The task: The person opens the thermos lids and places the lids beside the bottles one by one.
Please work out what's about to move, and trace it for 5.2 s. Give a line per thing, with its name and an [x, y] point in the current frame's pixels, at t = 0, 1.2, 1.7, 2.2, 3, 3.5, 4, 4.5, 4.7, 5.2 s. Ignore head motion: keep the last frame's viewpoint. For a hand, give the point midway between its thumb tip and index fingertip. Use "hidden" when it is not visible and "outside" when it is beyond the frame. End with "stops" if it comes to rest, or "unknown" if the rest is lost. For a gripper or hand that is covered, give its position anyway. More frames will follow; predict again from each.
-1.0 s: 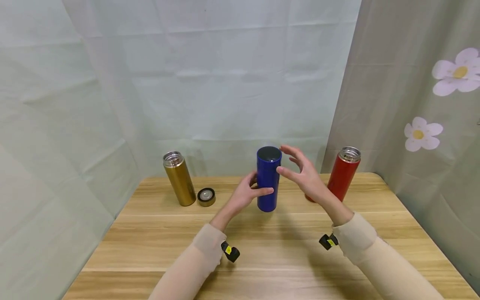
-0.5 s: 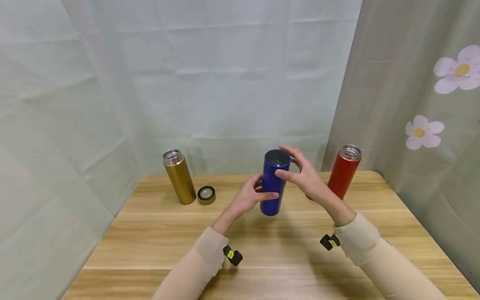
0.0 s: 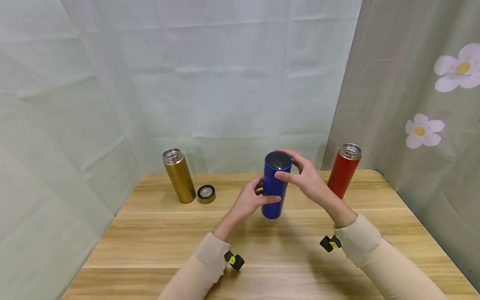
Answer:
left hand: [269, 185] [267, 190] [267, 192] [267, 195] [265, 187] [268, 193] [266, 190] [266, 189] [267, 192] [268, 198]
right hand: [268, 161] [264, 165] [264, 168] [264, 171] [261, 164] [263, 168] [264, 165] [262, 164] [262, 166] [264, 172]

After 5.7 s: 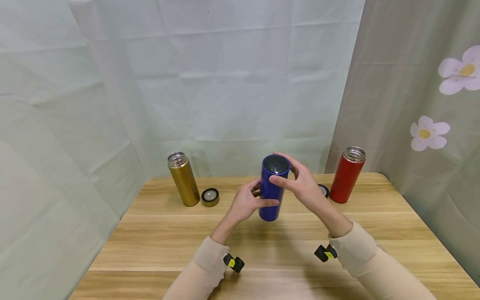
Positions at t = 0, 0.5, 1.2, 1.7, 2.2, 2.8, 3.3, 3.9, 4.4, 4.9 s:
blue thermos bottle: [271, 196] [274, 200] [276, 208] [273, 199] [276, 204] [272, 197] stops
left hand: [267, 188] [269, 194] [271, 203] [269, 192] [271, 201] [267, 189] [268, 195] [267, 190] [269, 195] [267, 190]
right hand: [264, 165] [264, 168] [267, 174] [266, 166] [267, 173] [264, 164] [264, 169] [263, 164] [264, 170] [266, 164]

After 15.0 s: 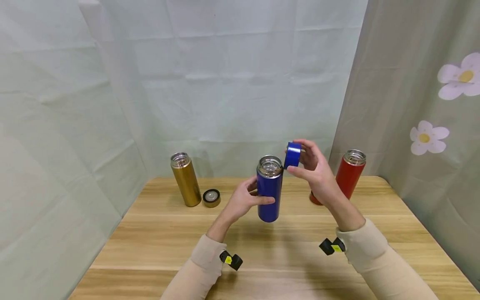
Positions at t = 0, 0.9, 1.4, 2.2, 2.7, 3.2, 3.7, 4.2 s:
blue thermos bottle: [269, 190] [243, 177] [223, 175] [193, 180] [174, 185] [168, 189] [168, 193] [170, 196]
blue thermos lid: [293, 156] [284, 162] [278, 168] [257, 178] [233, 186] [214, 197] [208, 207] [205, 217]
left hand: [264, 187] [237, 173] [216, 171] [185, 175] [167, 181] [159, 184] [159, 188] [161, 192]
right hand: [284, 154] [278, 160] [272, 167] [251, 176] [227, 184] [208, 197] [199, 205] [197, 216]

